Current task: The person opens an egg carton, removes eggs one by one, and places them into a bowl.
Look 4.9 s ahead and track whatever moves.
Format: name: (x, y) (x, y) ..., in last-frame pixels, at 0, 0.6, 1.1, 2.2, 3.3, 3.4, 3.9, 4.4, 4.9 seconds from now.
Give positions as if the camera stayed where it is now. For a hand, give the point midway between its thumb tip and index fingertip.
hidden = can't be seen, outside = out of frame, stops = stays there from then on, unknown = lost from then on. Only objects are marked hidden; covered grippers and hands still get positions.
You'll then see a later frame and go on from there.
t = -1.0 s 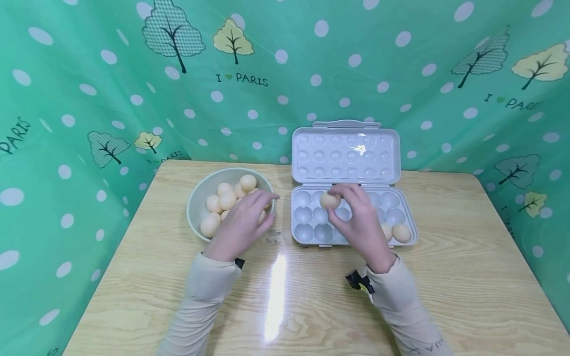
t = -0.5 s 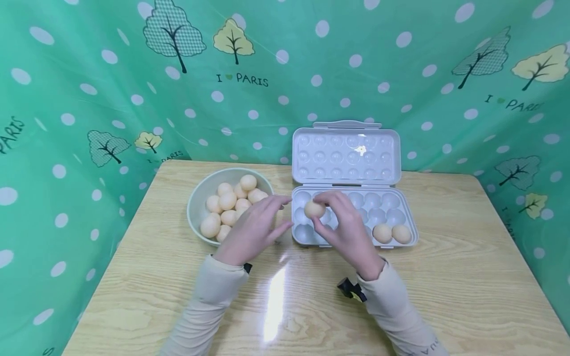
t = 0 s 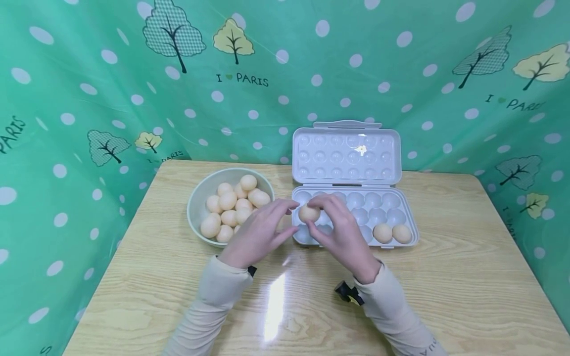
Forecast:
pale brown egg: (309, 213) (302, 218) (301, 218) (274, 202) (262, 197) (261, 197) (258, 197) (255, 195) (249, 195)
left hand: (295, 218) (298, 219) (298, 220) (269, 204) (258, 199) (258, 199) (254, 197) (251, 197) (246, 196)
right hand: (305, 215) (299, 220) (298, 221) (309, 215) (337, 227) (340, 230) (359, 236) (369, 240) (376, 237)

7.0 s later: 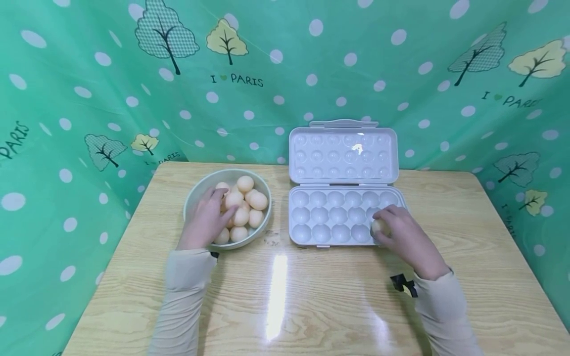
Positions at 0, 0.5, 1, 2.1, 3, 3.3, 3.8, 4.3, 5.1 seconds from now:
pale brown egg: (378, 226) (375, 223) (365, 222) (339, 223) (326, 225) (322, 226) (318, 227) (315, 229) (312, 230)
left hand: (228, 198) (235, 194) (248, 197) (261, 203) (280, 212) (287, 216) (292, 219) (297, 223) (304, 230)
right hand: (374, 227) (371, 223) (361, 224) (333, 225) unknown

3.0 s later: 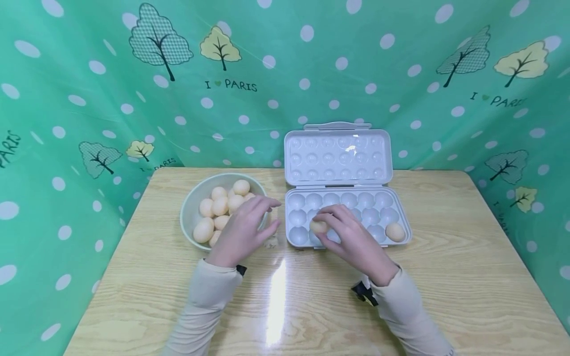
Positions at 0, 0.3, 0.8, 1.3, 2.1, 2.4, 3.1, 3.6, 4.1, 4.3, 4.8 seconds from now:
pale brown egg: (321, 225) (316, 226) (313, 227) (310, 229) (307, 230) (306, 230) (305, 232) (292, 223) (278, 215) (273, 213) (262, 207)
left hand: (276, 214) (282, 218) (288, 221) (293, 225) (300, 231) (301, 231) (304, 235) (291, 226) (277, 217) (271, 215) (259, 209)

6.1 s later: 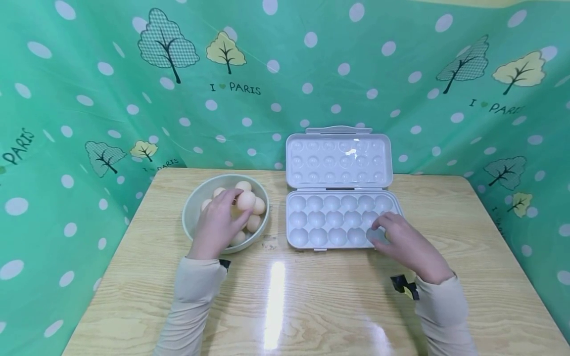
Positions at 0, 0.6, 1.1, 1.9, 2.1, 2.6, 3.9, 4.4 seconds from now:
right hand: (371, 237) (374, 238) (375, 244) (380, 237) (381, 235) (386, 235) (387, 234) (390, 231)

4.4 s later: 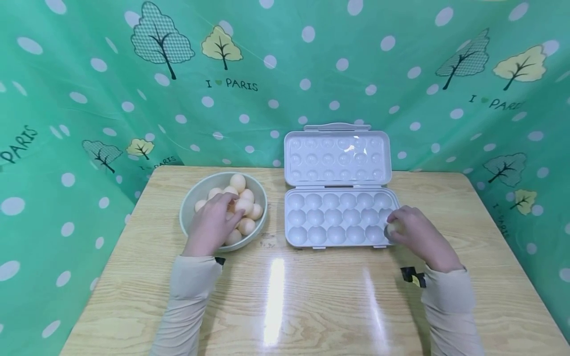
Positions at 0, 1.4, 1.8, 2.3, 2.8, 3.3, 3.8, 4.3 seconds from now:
pale brown egg: (392, 228) (364, 221) (352, 224) (340, 225) (332, 229) (326, 233) (319, 234) (317, 235)
left hand: (237, 205) (266, 210) (269, 212) (279, 216) (291, 226) (297, 230) (303, 232) (307, 235)
right hand: (389, 229) (359, 223) (345, 225) (335, 226) (327, 232) (320, 238) (313, 239) (311, 240)

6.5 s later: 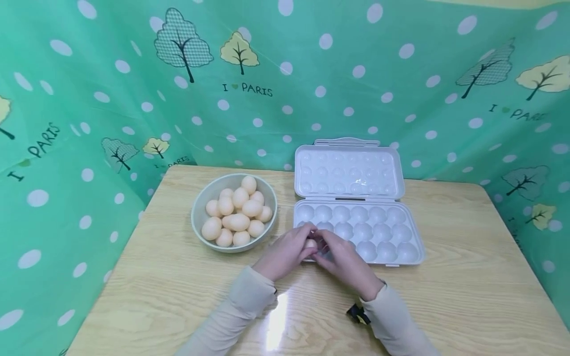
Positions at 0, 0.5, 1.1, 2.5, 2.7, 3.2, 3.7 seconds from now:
pale brown egg: (310, 244) (309, 246) (306, 242) (258, 207) (254, 206) (240, 201) (237, 201)
left hand: (316, 242) (311, 247) (310, 239) (259, 207) (254, 204) (239, 198) (235, 197)
right hand: (309, 247) (309, 250) (311, 247) (317, 242) (318, 241) stops

